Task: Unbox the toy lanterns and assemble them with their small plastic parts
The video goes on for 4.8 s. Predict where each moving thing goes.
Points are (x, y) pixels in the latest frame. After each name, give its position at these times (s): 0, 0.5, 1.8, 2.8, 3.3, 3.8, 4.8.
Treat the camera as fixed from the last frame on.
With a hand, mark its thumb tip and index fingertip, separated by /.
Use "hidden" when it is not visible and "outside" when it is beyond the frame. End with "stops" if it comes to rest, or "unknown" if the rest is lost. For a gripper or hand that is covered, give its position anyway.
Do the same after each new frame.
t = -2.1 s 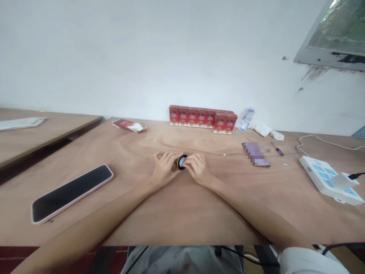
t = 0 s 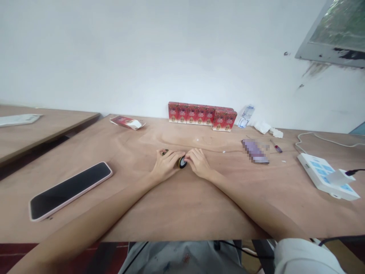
small gold toy lantern: (174, 158) (174, 158) (173, 155) (174, 157) (175, 154) (174, 149) (169, 148)
small white plastic battery cover: (182, 162) (183, 162) (199, 150) stops
left hand: (182, 162)/(184, 155) (182, 162)/(183, 155) (181, 158)/(179, 148) (184, 161)/(184, 152) (180, 157)/(178, 147) (180, 160)/(190, 158) (174, 153)/(183, 147)
right hand: (185, 159)/(185, 161) (184, 160)/(185, 161) (202, 147)/(200, 147) (184, 161)/(183, 162) (193, 152)/(194, 152) (181, 160)/(180, 163) (205, 154)/(209, 152)

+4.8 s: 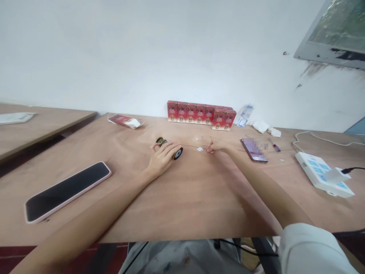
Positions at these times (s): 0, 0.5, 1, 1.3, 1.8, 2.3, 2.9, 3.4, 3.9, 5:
small gold toy lantern: (169, 148) (169, 147) (170, 149) (170, 149) (169, 149) (167, 146) (175, 147) (172, 133) stops
red cardboard lantern box: (172, 111) (172, 111) (172, 111) (172, 111) (172, 111) (172, 111) (172, 111) (172, 111) (170, 111) (184, 154)
left hand: (173, 153)/(182, 146) (175, 153)/(182, 147) (175, 154)/(182, 148) (175, 154)/(182, 148) (174, 154)/(183, 148) (175, 155)/(185, 150) (183, 162)/(184, 163) (183, 166)/(188, 165) (182, 168)/(186, 167) (181, 155)/(179, 146)
right hand: (204, 153)/(208, 151) (204, 151)/(205, 149) (204, 146)/(200, 146) (204, 145)/(199, 146) (203, 147)/(197, 146) (199, 146)/(197, 147) (169, 150)/(168, 138) (165, 129)/(164, 123) (169, 106)/(168, 93) (205, 152)/(201, 144)

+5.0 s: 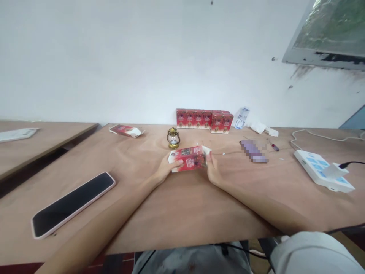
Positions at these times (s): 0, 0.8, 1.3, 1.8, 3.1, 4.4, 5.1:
small gold toy lantern: hidden hidden (200, 125) (191, 146) (187, 151) stops
red cardboard lantern box: (188, 159) (190, 157) (179, 127) (138, 80) (173, 115) (190, 126) (105, 146)
left hand: (184, 161)/(182, 152) (183, 161)/(178, 151) (169, 129)/(154, 121) (161, 99)/(104, 42) (187, 125)/(196, 118) (182, 132)/(184, 124) (112, 147)/(118, 140)
right hand: (207, 156)/(203, 149) (203, 157)/(201, 158) (208, 122)/(207, 125) (193, 132)/(196, 134) (199, 127)/(194, 114) (197, 128)/(191, 124) (186, 148)/(183, 135)

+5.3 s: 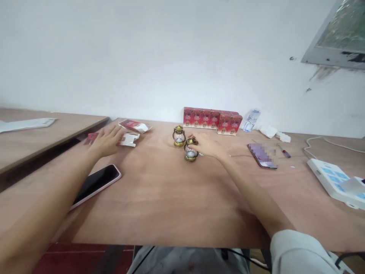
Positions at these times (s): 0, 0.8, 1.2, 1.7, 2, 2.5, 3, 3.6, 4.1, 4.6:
small gold toy lantern: (191, 149) (199, 176) (193, 169) (194, 169) (193, 169) (195, 169) (196, 173) (194, 169) stops
right hand: (190, 145)/(187, 137) (206, 160)/(202, 169) (211, 159)/(210, 168) (213, 159)/(211, 168) (212, 159)/(209, 167) (211, 159)/(210, 166) (206, 164)/(206, 167) (213, 165)/(213, 172) (215, 161)/(217, 171) (217, 160)/(219, 169)

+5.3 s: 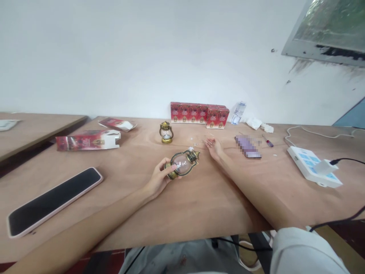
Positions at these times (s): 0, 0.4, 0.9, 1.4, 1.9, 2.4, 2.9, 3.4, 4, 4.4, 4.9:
small gold toy lantern: (182, 164) (180, 162) (181, 161) (180, 162) (175, 157) (171, 155) (172, 155) (169, 158) (171, 169) (165, 169) (167, 162)
small white plastic battery cover: hidden hidden hidden hidden hidden hidden hidden (160, 159) (165, 160) (168, 161) (171, 162)
left hand: (179, 166)/(172, 166) (177, 165)/(171, 166) (177, 164)/(170, 166) (177, 164)/(171, 166) (172, 159)/(167, 161) (166, 156)/(163, 158) (166, 156)/(163, 158) (174, 162)/(163, 151) (178, 174)/(187, 166) (175, 171)/(181, 159) (171, 170)/(171, 155)
right hand: (213, 135)/(211, 140) (206, 127)/(205, 128) (207, 132)/(207, 132) (205, 135)/(206, 135) (198, 139)/(205, 133) (193, 144)/(193, 140) (192, 138)/(190, 138) (192, 159)/(192, 148) (182, 177)/(181, 174) (189, 164)/(186, 164) (194, 137)/(192, 138)

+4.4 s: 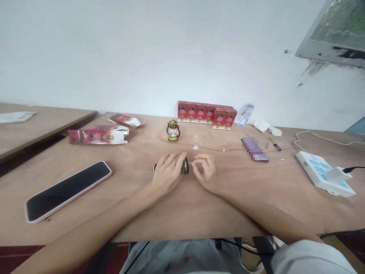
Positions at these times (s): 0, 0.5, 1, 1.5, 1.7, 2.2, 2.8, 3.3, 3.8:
small white plastic battery cover: (176, 159) (179, 160) (179, 163) (179, 166) (179, 165) (182, 170) (201, 146) (200, 145) (196, 145)
left hand: (182, 169)/(188, 158) (177, 168)/(178, 153) (181, 171)/(180, 156) (182, 171)/(182, 159) (182, 169)/(181, 156) (183, 171)/(184, 161) (179, 166)/(181, 157) (178, 165)/(179, 156) (182, 166)/(182, 157)
right hand: (196, 163)/(193, 163) (200, 136)/(198, 138) (184, 164)/(181, 165) (184, 171)/(182, 168) (184, 168)/(181, 164) (186, 167)/(185, 169) (199, 146)/(198, 148) (202, 147)/(198, 147) (193, 164)/(188, 162)

